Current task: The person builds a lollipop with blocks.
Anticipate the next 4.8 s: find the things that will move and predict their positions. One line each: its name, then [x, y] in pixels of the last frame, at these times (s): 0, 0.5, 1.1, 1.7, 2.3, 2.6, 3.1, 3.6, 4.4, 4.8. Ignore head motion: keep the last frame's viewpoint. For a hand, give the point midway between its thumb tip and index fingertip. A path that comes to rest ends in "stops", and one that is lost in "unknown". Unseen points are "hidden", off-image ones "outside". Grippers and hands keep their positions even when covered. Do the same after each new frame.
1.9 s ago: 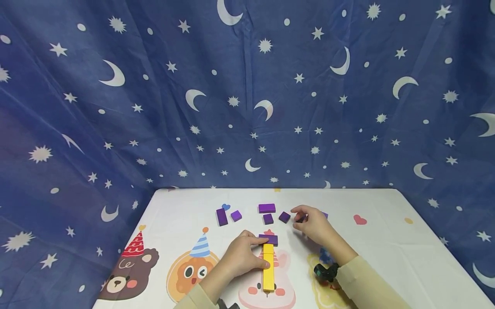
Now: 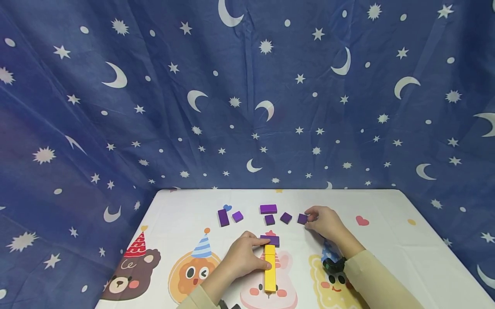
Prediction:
small dark purple square block: [302, 219] [302, 220] [303, 220] [297, 222] [289, 225] [285, 227] [278, 227] [270, 228] [266, 231] [265, 230]
right hand: [304, 220] [304, 221] [305, 220] [300, 222] [291, 226] [286, 228] [280, 228] [272, 229] [268, 230] [267, 229]

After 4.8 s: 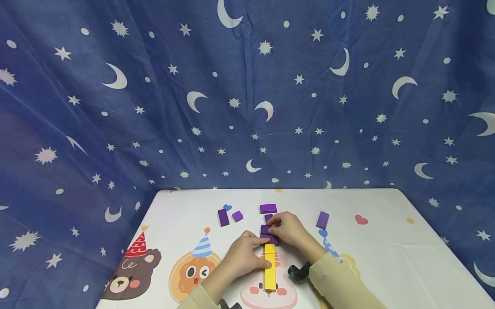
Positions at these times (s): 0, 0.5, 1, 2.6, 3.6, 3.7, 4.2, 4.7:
right hand: [267, 229] [266, 229] [266, 230] [270, 224] [284, 217] stops

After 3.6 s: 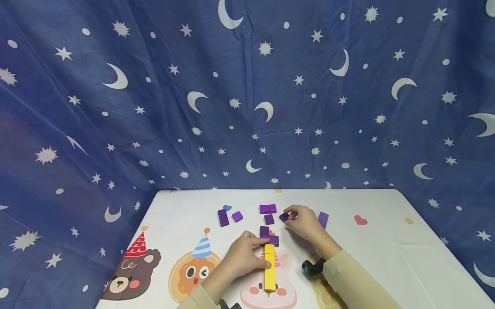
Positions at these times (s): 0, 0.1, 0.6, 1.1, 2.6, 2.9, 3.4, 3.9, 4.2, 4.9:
small dark purple square block: [285, 217] [285, 217] [285, 217] [284, 218] [281, 222] [280, 224] [278, 227] [275, 229] stops
right hand: [284, 218] [285, 217] [287, 218] [286, 219] [282, 222] [281, 224] [278, 228] stops

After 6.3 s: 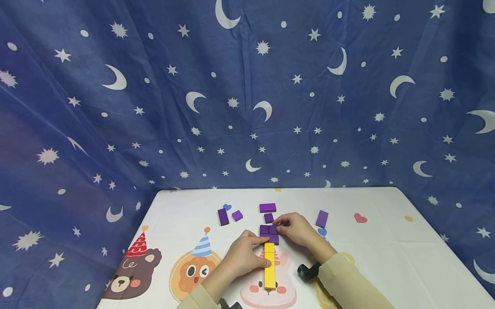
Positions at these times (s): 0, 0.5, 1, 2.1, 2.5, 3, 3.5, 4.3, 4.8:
left hand: [270, 251] [269, 249] [268, 242] [270, 235] stops
right hand: [274, 227] [275, 228] [275, 228] [276, 230] [275, 229] [276, 229] [276, 229] [277, 225] [284, 219]

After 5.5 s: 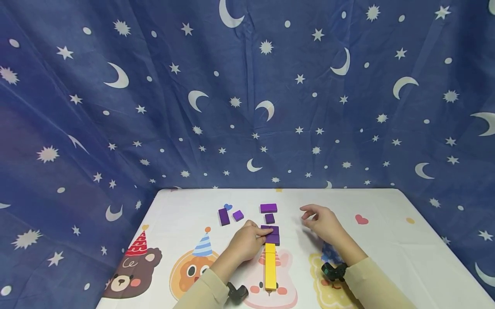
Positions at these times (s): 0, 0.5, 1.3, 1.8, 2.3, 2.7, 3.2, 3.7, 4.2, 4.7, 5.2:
purple rectangular block: [323, 219] [323, 219] [323, 219] [323, 219] [323, 219] [322, 220] [314, 220] [304, 223] [295, 223] [290, 225] [286, 225]
right hand: [301, 215] [315, 216] [327, 220] [326, 220] [324, 220] [323, 220] [315, 221] [304, 223] [295, 225] [290, 226] [287, 226]

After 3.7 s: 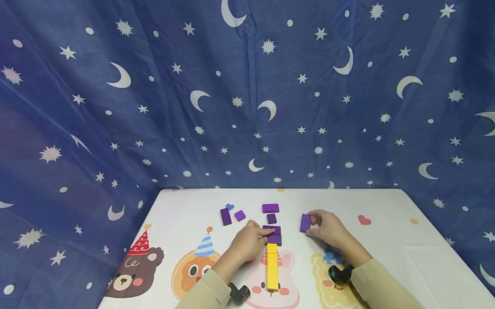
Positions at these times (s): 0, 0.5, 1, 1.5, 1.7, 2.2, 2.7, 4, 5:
purple rectangular block: [306, 223] [297, 224] [292, 226] [288, 226] stops
right hand: [306, 224] [297, 226] [292, 227] [288, 227] stops

